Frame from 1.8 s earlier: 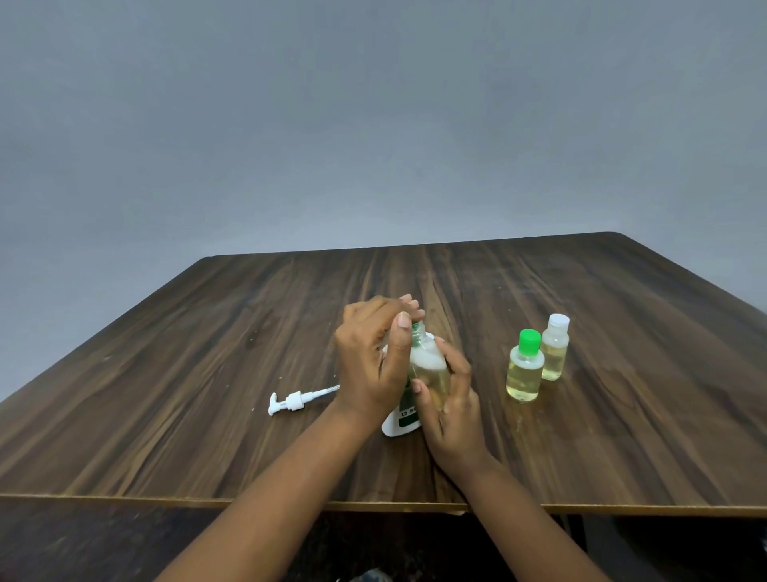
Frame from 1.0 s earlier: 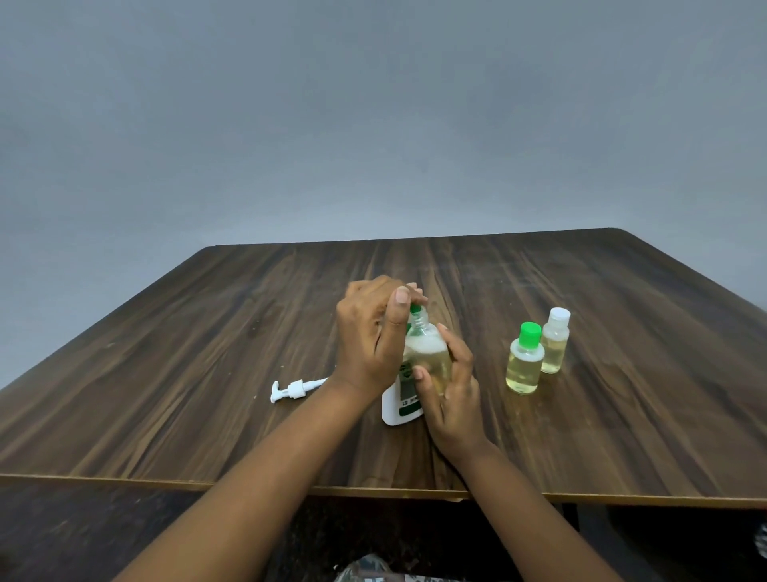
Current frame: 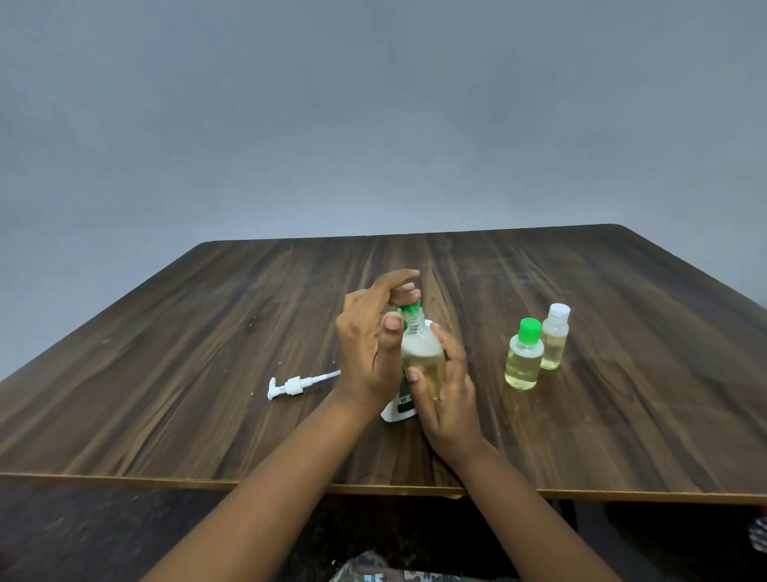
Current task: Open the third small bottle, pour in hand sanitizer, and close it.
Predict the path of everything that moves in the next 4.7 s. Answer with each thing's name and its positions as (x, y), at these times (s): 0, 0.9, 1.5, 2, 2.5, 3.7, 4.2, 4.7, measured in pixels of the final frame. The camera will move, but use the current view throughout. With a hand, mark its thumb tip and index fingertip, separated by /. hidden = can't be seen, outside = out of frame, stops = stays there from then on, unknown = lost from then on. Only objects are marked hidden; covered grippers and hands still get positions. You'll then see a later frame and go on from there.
left hand: (385, 293)/(417, 268) (397, 305)/(414, 263) (393, 312)/(415, 274) (392, 307)/(414, 273) (387, 305)/(416, 284) (394, 314)/(417, 293) (393, 316)/(415, 294) (396, 309)/(419, 289)
right hand: (417, 358)/(436, 316) (422, 360)/(443, 317) (413, 366)/(433, 322) (412, 370)/(421, 340) (416, 368)/(417, 340) (417, 371)/(406, 349) (416, 372)/(408, 347) (417, 367)/(409, 341)

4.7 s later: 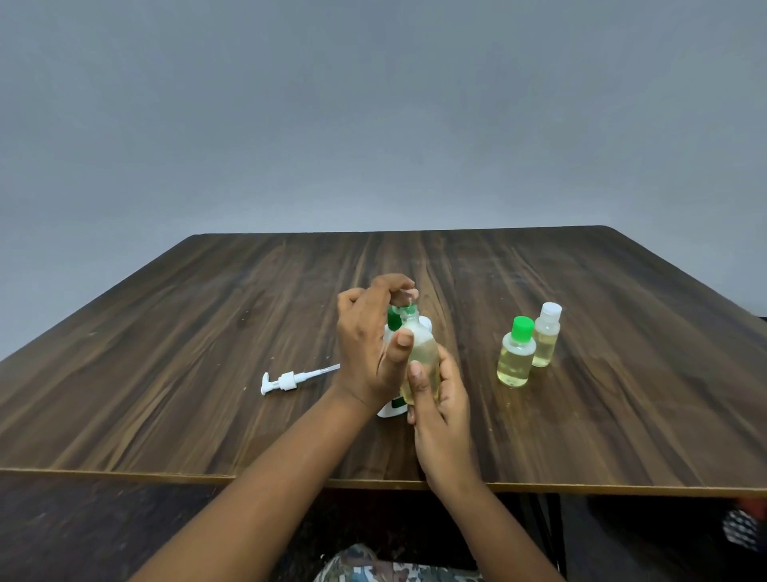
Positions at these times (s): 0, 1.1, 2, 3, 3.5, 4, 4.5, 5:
white hand sanitizer bottle with green pump: (397, 368) (401, 391) stops
small clear oval pump bottle: (418, 360) (434, 384) (435, 388) (443, 396) (444, 386) (444, 395) (451, 399) (473, 409)
white pump cap with tube: (286, 382) (282, 386) (379, 308) (435, 372) (436, 349) (441, 330) (455, 342) (479, 358)
left hand: (395, 306)/(417, 286) (285, 383)/(284, 376) (401, 286)/(372, 302) (459, 339)/(428, 338) (501, 313)/(436, 259) (458, 351)/(447, 334) (435, 333)/(416, 298) (491, 363)/(476, 323)
right hand: (413, 364)/(405, 338) (425, 393)/(434, 368) (428, 400)/(434, 373) (437, 403)/(442, 370) (439, 398)/(438, 359) (435, 403)/(437, 366) (446, 404)/(442, 367) (459, 415)/(460, 380)

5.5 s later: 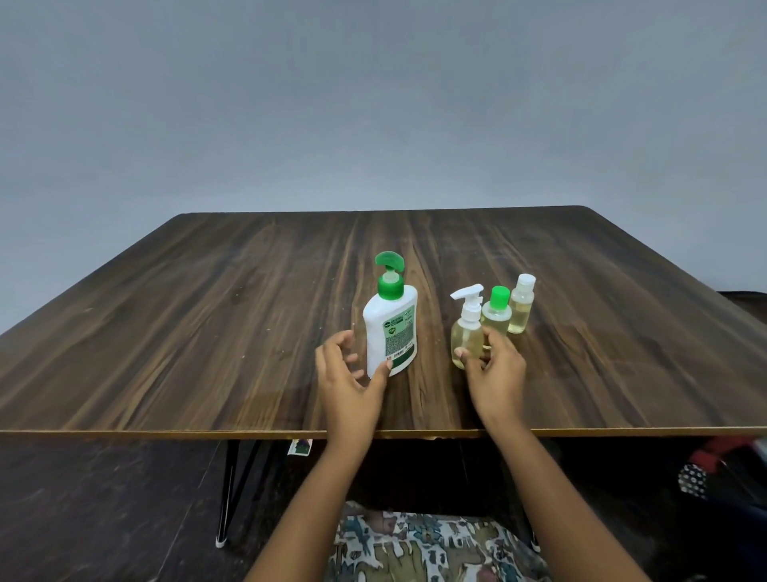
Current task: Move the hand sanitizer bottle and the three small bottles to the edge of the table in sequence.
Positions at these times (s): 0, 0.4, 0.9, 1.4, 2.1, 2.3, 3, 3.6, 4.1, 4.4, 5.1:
white hand sanitizer bottle with green pump: (391, 324) (388, 325) (368, 305) (355, 242) (355, 190) (357, 183) (362, 179) (362, 188) stops
small clear oval pump bottle: (467, 342) (466, 340) (466, 340) (466, 340) (466, 340) (466, 340) (466, 340) (466, 340) (466, 340) (466, 340) (434, 314)
white pump cap with tube: (471, 305) (470, 305) (470, 305) (470, 305) (470, 305) (470, 305) (470, 305) (470, 305) (470, 305) (470, 305) (431, 290)
left hand: (386, 363)/(354, 333) (389, 356)/(367, 336) (360, 340)/(351, 316) (348, 300)/(344, 279) (346, 246)/(348, 230) (346, 232)/(347, 217) (355, 205)/(353, 200) (353, 221)/(346, 215) (403, 306)/(412, 284) (436, 351)/(443, 316) (422, 316)/(427, 313)
right hand: (459, 350)/(468, 330) (424, 363)/(433, 338) (384, 327)/(400, 306) (374, 286)/(384, 276) (359, 249)/(375, 243) (361, 233)/(373, 228) (372, 205)/(378, 202) (382, 226)/(388, 219) (416, 224)/(414, 223) (516, 252)/(499, 239) (444, 314)/(431, 316)

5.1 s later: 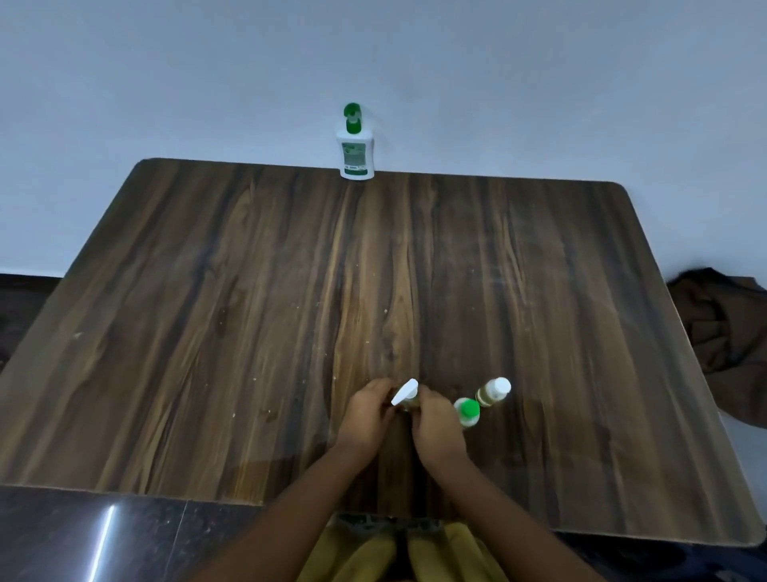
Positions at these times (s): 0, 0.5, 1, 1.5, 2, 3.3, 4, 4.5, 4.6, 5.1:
small clear oval pump bottle: (406, 403) (382, 268) (395, 178) (392, 167) stops
white pump cap with tube: (405, 392) (380, 252) (395, 157) (393, 145) stops
small bottle with green cap: (466, 413) hidden hidden hidden hidden (455, 399) (420, 234) (423, 168) (424, 166) (424, 162)
left hand: (395, 402)/(401, 398) (369, 264)/(372, 257) (386, 179)/(386, 173) (389, 175)/(384, 172) (382, 224)/(377, 214) (442, 411)/(448, 403) (406, 257)/(410, 241) (412, 198)/(413, 175) (412, 197)/(414, 171) (411, 203)/(407, 181)
right hand: (416, 401)/(406, 392) (390, 260)/(386, 252) (402, 174)/(399, 166) (399, 171)/(401, 175) (401, 229)/(408, 208) (460, 413)/(459, 390) (425, 247)/(426, 232) (428, 184)/(430, 174) (427, 182)/(429, 173) (426, 198)/(441, 180)

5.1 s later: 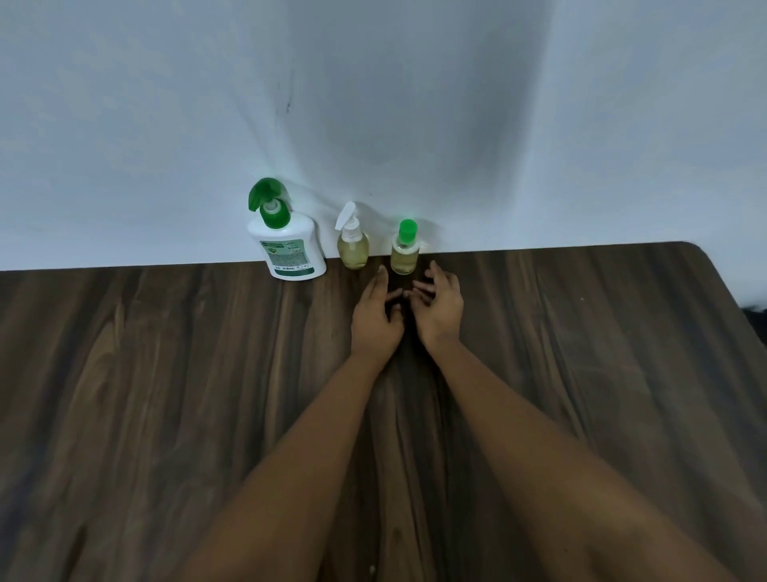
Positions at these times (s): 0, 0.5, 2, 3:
small bottle with white cap: outside outside (474, 409) (450, 247)
left hand: (391, 309)/(381, 272) (441, 544)/(429, 476) (473, 436)/(465, 407) (451, 273)/(442, 258)
right hand: (414, 295)/(434, 263) (466, 477)/(456, 432) (495, 444)/(484, 417) (453, 271)/(456, 256)

